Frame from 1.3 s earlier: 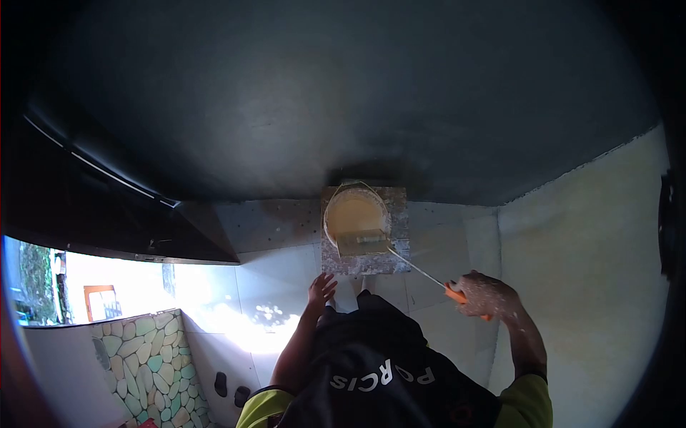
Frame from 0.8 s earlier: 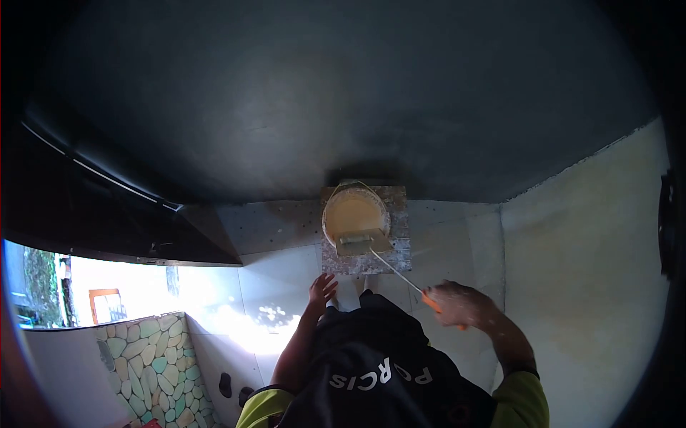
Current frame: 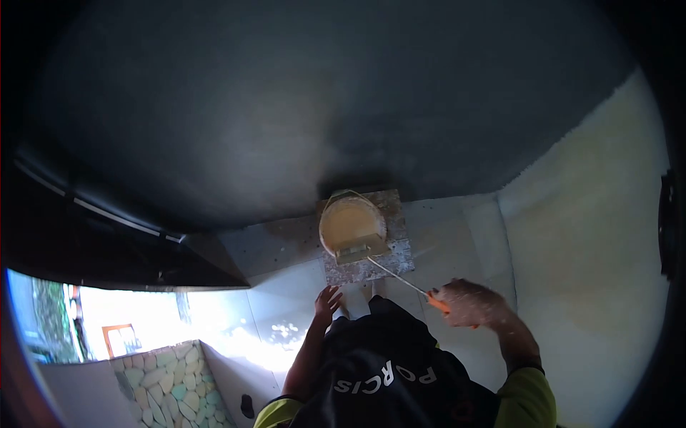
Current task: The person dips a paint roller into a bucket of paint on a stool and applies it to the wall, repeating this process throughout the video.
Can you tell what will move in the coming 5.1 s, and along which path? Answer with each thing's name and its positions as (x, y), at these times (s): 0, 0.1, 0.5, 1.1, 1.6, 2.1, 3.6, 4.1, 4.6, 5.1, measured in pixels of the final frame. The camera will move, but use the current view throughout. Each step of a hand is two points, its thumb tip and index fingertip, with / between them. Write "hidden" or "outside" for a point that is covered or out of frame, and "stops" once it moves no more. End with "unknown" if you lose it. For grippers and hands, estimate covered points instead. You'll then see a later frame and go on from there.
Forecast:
long paint roller with orange handle: (399, 278) (420, 279) (482, 282) (508, 377) (542, 360) (539, 319) (528, 286) (554, 281) (512, 295) (540, 278)
left hand: (324, 291)/(328, 286) (323, 294)/(328, 289) (332, 310)/(333, 307) (396, 327)/(395, 322) (465, 341)/(467, 336) (489, 319)/(490, 311) (498, 318)/(494, 305) (495, 321)/(491, 309) (500, 319)/(497, 308) (500, 317)/(497, 307)
right hand: (451, 310)/(445, 304) (480, 315)/(462, 301) (473, 370)/(477, 360) (477, 405)/(469, 407) (518, 382)/(514, 384) (513, 333)/(510, 339) (507, 286)/(505, 289) (535, 267)/(532, 271) (491, 299)/(491, 300) (520, 276)/(519, 278)

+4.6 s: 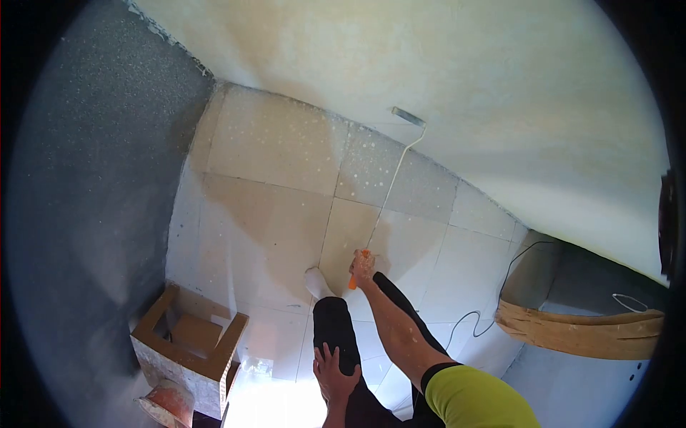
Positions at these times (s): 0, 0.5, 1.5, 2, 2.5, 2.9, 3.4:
long paint roller with orange handle: (387, 196) (404, 154) (292, 152) (258, 135) (204, 123) (279, 130) (578, 388)
left hand: (355, 368)/(335, 351) (351, 366)/(333, 349) (343, 366)/(323, 351) (336, 364)/(315, 349) (339, 365)/(318, 349) (342, 369)/(316, 355) (319, 404)/(292, 406)
right hand: (349, 257)/(350, 256) (342, 218)/(342, 229) (280, 219)/(290, 229) (325, 170)/(319, 202) (419, 344)/(444, 403) (288, 139)/(305, 149) outside

